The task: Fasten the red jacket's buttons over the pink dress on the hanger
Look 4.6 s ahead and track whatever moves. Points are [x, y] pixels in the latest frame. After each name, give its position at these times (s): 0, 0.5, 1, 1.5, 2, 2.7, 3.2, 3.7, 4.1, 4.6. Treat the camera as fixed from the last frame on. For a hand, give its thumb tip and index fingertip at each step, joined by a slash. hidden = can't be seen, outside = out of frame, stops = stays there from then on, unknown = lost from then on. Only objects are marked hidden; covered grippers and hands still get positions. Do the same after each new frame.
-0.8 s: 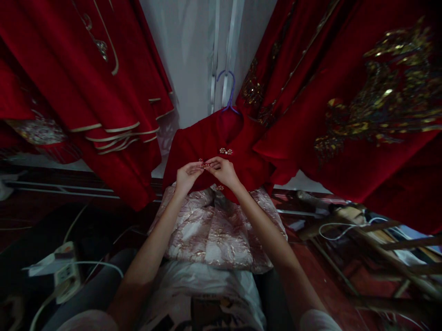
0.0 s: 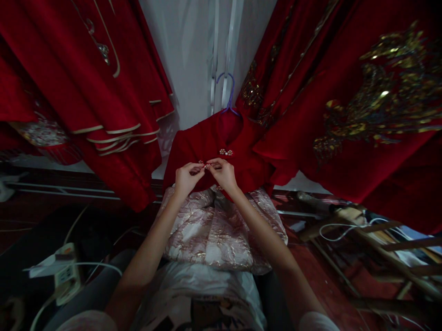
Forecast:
left hand: [204, 170]/[205, 166] [194, 169]/[195, 164] [196, 186]/[192, 183] [201, 193]/[201, 187] [203, 192]/[202, 187] [195, 187]/[198, 184] [202, 190]/[201, 188] [201, 189]/[201, 187] [202, 190]/[199, 188] [202, 176]/[203, 178]
right hand: [209, 166]/[208, 163] [212, 176]/[212, 173] [218, 197]/[223, 191] [210, 192]/[214, 190] [206, 187]/[208, 189] [213, 201]/[217, 195] [209, 194]/[211, 186] [207, 194]/[206, 187] [205, 194]/[206, 188] [215, 197]/[216, 192]

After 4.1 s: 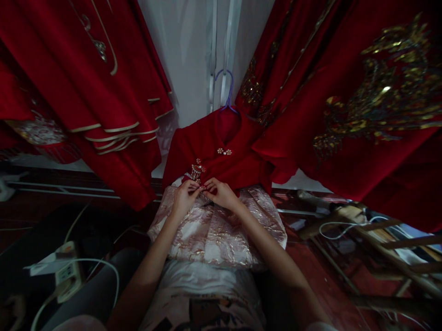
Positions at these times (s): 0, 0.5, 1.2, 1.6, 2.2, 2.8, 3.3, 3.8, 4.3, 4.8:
red jacket: [221, 153] [221, 154] [223, 154] [224, 154] [229, 158] [230, 159] [225, 149] [227, 135] [224, 142] [185, 165]
pink brocade dress: [217, 229] [217, 229] [217, 229] [217, 229] [217, 229] [217, 229] [217, 229] [217, 229] [217, 229] [218, 212]
left hand: [201, 189]/[198, 187] [201, 175]/[202, 177] [204, 168]/[203, 167] [218, 160]/[219, 156] [228, 156]/[228, 154] [227, 151]/[230, 150] [207, 152]/[205, 154] [194, 140]/[191, 133] [188, 133]/[185, 134] [189, 132]/[191, 131]
right hand: [205, 193]/[205, 186] [215, 195]/[215, 191] [220, 197]/[222, 192] [225, 204]/[226, 198] [227, 210]/[228, 200] [226, 168]/[228, 160] [223, 144]/[246, 138] [257, 132]/[267, 130] [271, 121]/[271, 137] [275, 133]/[271, 131]

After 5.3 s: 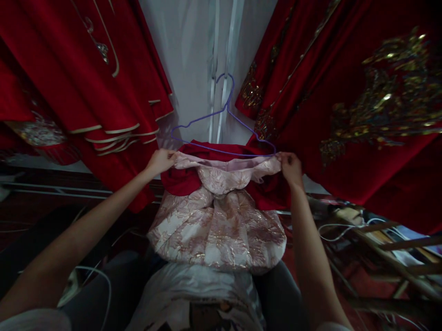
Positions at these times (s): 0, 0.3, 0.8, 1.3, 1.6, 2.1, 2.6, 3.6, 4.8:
red jacket: [221, 153] [221, 153] [221, 153] [221, 153] [221, 153] [221, 153] [221, 153] [181, 175] [217, 146]
left hand: [178, 155]/[179, 156] [211, 161]/[212, 163] [217, 169]/[218, 171] [220, 171]/[221, 174] [223, 169]/[225, 171] [169, 142]/[171, 144] [173, 135]/[174, 137] [185, 162]/[180, 157] [212, 146]/[207, 150]
right hand: [281, 155]/[278, 156] [256, 180]/[256, 184] [292, 156]/[290, 158] [279, 136]/[276, 138] [261, 130]/[259, 132] [263, 129]/[264, 134] [264, 129]/[264, 133] [261, 130]/[263, 136] [265, 134]/[269, 139]

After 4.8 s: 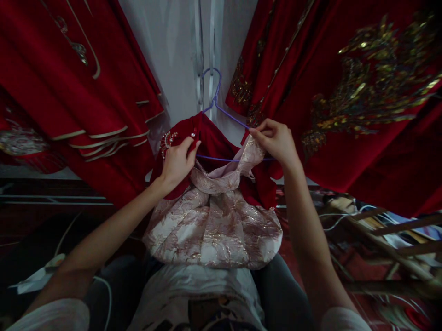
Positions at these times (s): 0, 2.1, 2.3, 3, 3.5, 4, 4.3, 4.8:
red jacket: [200, 145] [210, 142] [211, 142] [215, 138] [216, 140] [217, 140] [217, 140] [214, 147]
pink brocade dress: [213, 216] [207, 223] stops
left hand: [199, 145]/[196, 150] [196, 141]/[194, 139] [195, 141]/[194, 139] [197, 142]/[196, 140] stops
right hand: [252, 131]/[257, 135] [238, 129]/[245, 136] [239, 137]/[243, 131] [273, 126]/[273, 121] [277, 141]/[278, 140] [261, 139]/[266, 120] [264, 116]/[269, 124] [226, 142]/[233, 139]

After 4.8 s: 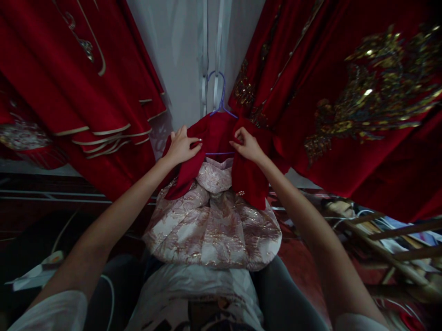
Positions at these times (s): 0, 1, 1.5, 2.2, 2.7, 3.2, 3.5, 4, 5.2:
red jacket: [218, 147] [219, 157] [219, 157] [218, 157] [218, 157] [218, 157] [218, 157] [219, 154] [218, 158]
left hand: [201, 145]/[199, 142] [213, 159]/[209, 160] [214, 160]/[214, 154] [215, 159]/[213, 150] [218, 157]/[217, 153] [218, 157]/[219, 154] [218, 157]/[220, 155] [220, 157]/[220, 152] [215, 167]/[219, 170]
right hand: [229, 143]/[236, 139] [223, 155]/[226, 151] [222, 156]/[224, 150] [224, 154]/[223, 152] [222, 153]/[220, 150] [221, 154]/[221, 146] [221, 156]/[220, 146] [217, 175]/[221, 150] [233, 161]/[232, 170]

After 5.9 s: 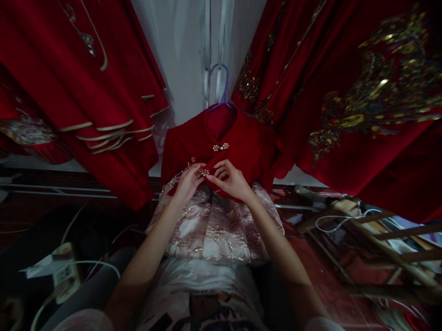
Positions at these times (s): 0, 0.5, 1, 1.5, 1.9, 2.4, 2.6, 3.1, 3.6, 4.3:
left hand: [199, 167]/[204, 166] [199, 170]/[192, 163] [200, 168]/[197, 162] [199, 165]/[197, 161] [197, 168]/[196, 164] [188, 189]/[187, 177] [193, 190]/[192, 181] [197, 183]/[197, 180] [203, 188]/[200, 182] [203, 186]/[202, 181]
right hand: [210, 178]/[215, 169] [212, 178]/[218, 172] [201, 166]/[205, 163] [202, 162]/[204, 163] [204, 164]/[203, 163] [214, 190]/[215, 184] [209, 187]/[213, 182] [212, 184]/[214, 178] [215, 186]/[216, 181] [209, 186]/[202, 181]

